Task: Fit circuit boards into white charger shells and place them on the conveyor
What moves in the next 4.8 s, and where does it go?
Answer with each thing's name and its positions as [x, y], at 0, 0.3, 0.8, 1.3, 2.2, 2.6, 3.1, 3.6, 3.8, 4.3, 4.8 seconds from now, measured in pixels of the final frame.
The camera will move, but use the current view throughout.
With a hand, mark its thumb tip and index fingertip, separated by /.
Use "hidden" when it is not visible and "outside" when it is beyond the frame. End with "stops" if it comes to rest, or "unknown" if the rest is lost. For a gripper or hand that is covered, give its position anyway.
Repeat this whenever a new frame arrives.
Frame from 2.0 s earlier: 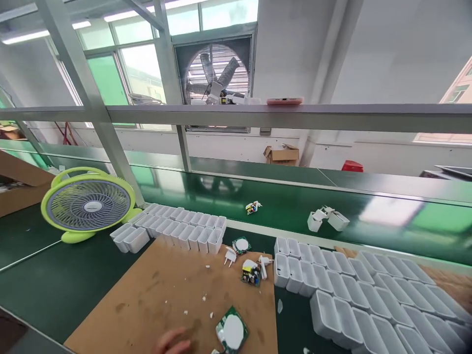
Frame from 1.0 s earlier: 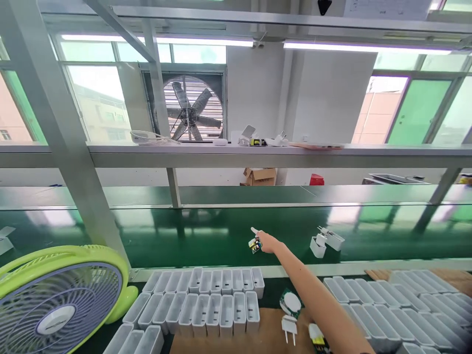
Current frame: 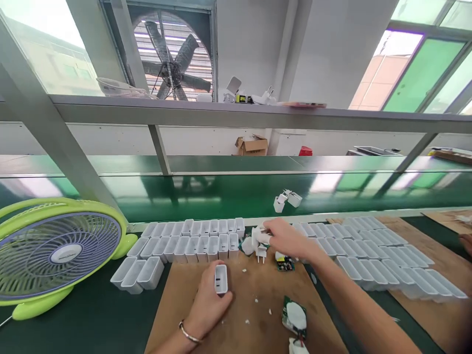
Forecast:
circuit board with plug cap: [249, 244] [256, 312] stops
circuit board with plug cap: [295, 317] [290, 310] [281, 299] [247, 266] [246, 267] [249, 270] [246, 272] [239, 282] [237, 283] stops
left hand: [222, 292]/[225, 267] [220, 288]/[223, 264] [224, 292]/[228, 260] [218, 285]/[219, 257] [233, 290]/[227, 255] [230, 300]/[238, 274] [216, 264]/[228, 267] [214, 267]/[225, 268] [215, 268]/[224, 266] [220, 267]/[225, 266] [220, 265]/[225, 267]
right hand: [268, 240]/[268, 245] [288, 341]/[276, 320] [290, 309]/[283, 296] [257, 278]/[254, 266] [258, 276]/[249, 262] [253, 287]/[253, 260] [249, 287]/[252, 264] [250, 294]/[246, 275] [250, 295]/[245, 278] [248, 290]/[241, 281] [245, 289]/[239, 280]

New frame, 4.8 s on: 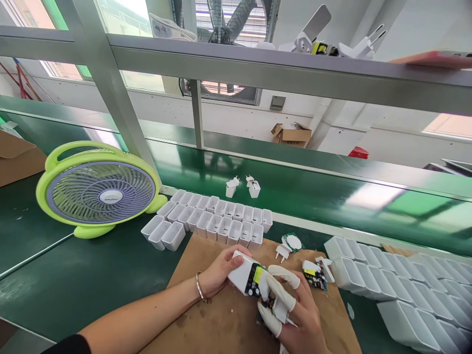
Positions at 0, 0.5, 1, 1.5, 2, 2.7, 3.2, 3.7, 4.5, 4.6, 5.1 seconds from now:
circuit board with plug cap: [257, 281] [257, 282] [258, 286] [253, 289] [265, 332] [264, 318] [256, 297] hidden hidden hidden hidden
white charger shell: hidden hidden hidden hidden hidden hidden hidden hidden [304, 202] [304, 202] [327, 220]
left hand: [244, 258]/[247, 259] [244, 259]/[247, 259] [250, 280]/[253, 258] [252, 309]/[258, 270] [262, 346]/[280, 309] [262, 323]/[270, 296] [252, 301]/[259, 261] [262, 324]/[266, 273] [234, 265]/[259, 253] [234, 266]/[259, 253] [237, 268]/[254, 249]
right hand: [269, 295]/[266, 284] [269, 296]/[265, 285] [267, 295]/[263, 280] [283, 291]/[270, 266] [255, 330]/[254, 305] unknown

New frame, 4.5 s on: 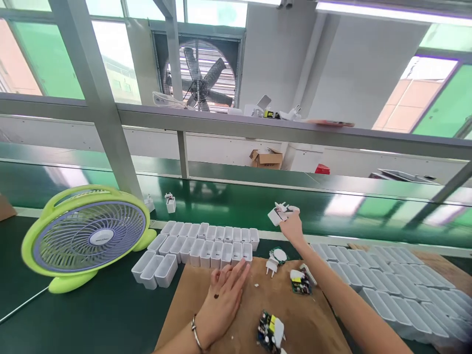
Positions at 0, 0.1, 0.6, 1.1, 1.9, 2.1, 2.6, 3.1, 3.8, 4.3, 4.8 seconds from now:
circuit board with plug cap: [279, 256] [279, 256] [279, 256] [281, 255] [259, 276] [260, 289] [258, 291] [262, 278] [248, 291] stops
white charger shell: [247, 253] [247, 253] [251, 254] [245, 294] [244, 296] [238, 289] [242, 288] [240, 284] [238, 290] stops
left hand: [229, 286]/[250, 267] [229, 286]/[249, 267] [232, 288]/[245, 264] [243, 305]/[244, 265] [245, 314]/[246, 266] [237, 300]/[238, 259] [240, 304]/[239, 258] [236, 293]/[239, 259] [239, 289]/[243, 265] [239, 290]/[243, 266] [236, 291]/[243, 266]
right hand: [279, 215]/[286, 209] [276, 211]/[281, 207] [260, 281]/[253, 276] [283, 266]/[275, 247] [279, 261]/[272, 254] [285, 279]/[269, 259] [278, 308]/[260, 276] [273, 292]/[268, 267] [263, 305]/[257, 283] [261, 302]/[255, 283] [260, 302]/[254, 283]

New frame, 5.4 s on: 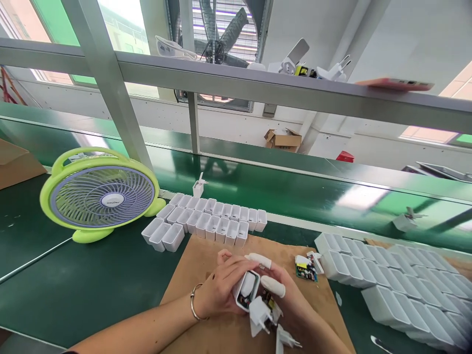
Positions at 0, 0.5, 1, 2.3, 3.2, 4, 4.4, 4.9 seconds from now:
circuit board with plug cap: [248, 288] [256, 316] [251, 298] hidden hidden hidden hidden hidden
white charger shell: [246, 290] [261, 320] [273, 302] [277, 284] [275, 236] [273, 201] stops
white charger shell: [261, 219] [261, 219] [261, 219] [261, 219] [261, 219] [265, 226] [250, 287] [241, 266]
left hand: [256, 304]/[257, 264] [261, 350]/[272, 287] [258, 317]/[256, 264] [253, 295]/[255, 263] [252, 277]/[242, 284] [243, 277]/[256, 265] [261, 313]/[261, 291] [252, 281]/[255, 261]
right hand: [258, 277]/[247, 258] [247, 310]/[240, 291] [254, 286]/[245, 280] [270, 270]/[262, 259] [281, 235]/[289, 226] [267, 235]/[270, 237] [281, 275]/[266, 270] [317, 285]/[297, 262]

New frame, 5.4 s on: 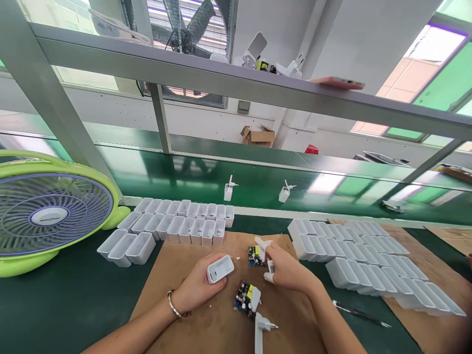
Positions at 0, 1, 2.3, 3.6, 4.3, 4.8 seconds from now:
circuit board with plug cap: [257, 256] [234, 269] [224, 269] [224, 269] [224, 271] [225, 288]
white charger shell: [220, 269] [218, 266] [215, 267] [214, 268] [214, 268] [219, 287]
left hand: [225, 280]/[233, 263] [219, 274]/[224, 249] [219, 271]/[222, 247] [221, 270]/[223, 250] [221, 268]/[222, 251] [233, 305]/[231, 262]
right hand: [272, 274]/[258, 255] [250, 283]/[244, 259] [240, 280]/[233, 262] [240, 281]/[232, 263] [240, 281]/[232, 264] [232, 292]/[231, 253]

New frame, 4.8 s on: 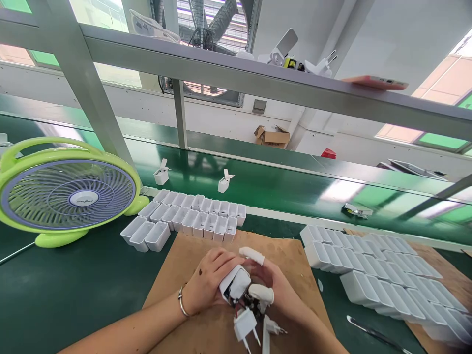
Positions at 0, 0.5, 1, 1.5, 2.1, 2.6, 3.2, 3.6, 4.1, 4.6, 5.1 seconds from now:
circuit board with plug cap: [237, 286] [236, 296] [243, 310] [233, 287] [235, 283] hidden hidden hidden hidden hidden hidden
circuit board with plug cap: [355, 210] [355, 210] [355, 210] [355, 210] [355, 210] [355, 210] [355, 210] [355, 210] [312, 202] [293, 198] [287, 194]
white charger shell: [234, 284] [235, 296] [243, 310] [235, 290] [237, 284] [240, 290] [260, 256] [272, 205] [264, 195] stops
white charger shell: [231, 228] [231, 228] [231, 228] [231, 228] [231, 228] [231, 228] [231, 228] [231, 228] [232, 234] [232, 232] [234, 258]
left hand: [245, 304]/[244, 261] [247, 320]/[248, 271] [245, 324]/[255, 289] [239, 305]/[239, 257] [238, 291]/[243, 253] [227, 291]/[233, 237] [244, 302]/[254, 263] [224, 247]/[234, 234] [224, 244]/[229, 247] [223, 243]/[230, 235] [234, 269]/[237, 260]
right hand: [244, 292]/[243, 252] [235, 300]/[233, 280] [235, 310]/[237, 301] [243, 287]/[251, 254] [240, 297]/[236, 262] [245, 283]/[239, 259] [264, 256]/[259, 250] [273, 203]/[275, 203] [283, 198]/[290, 189] [285, 196]/[290, 193] [279, 194]/[282, 191]

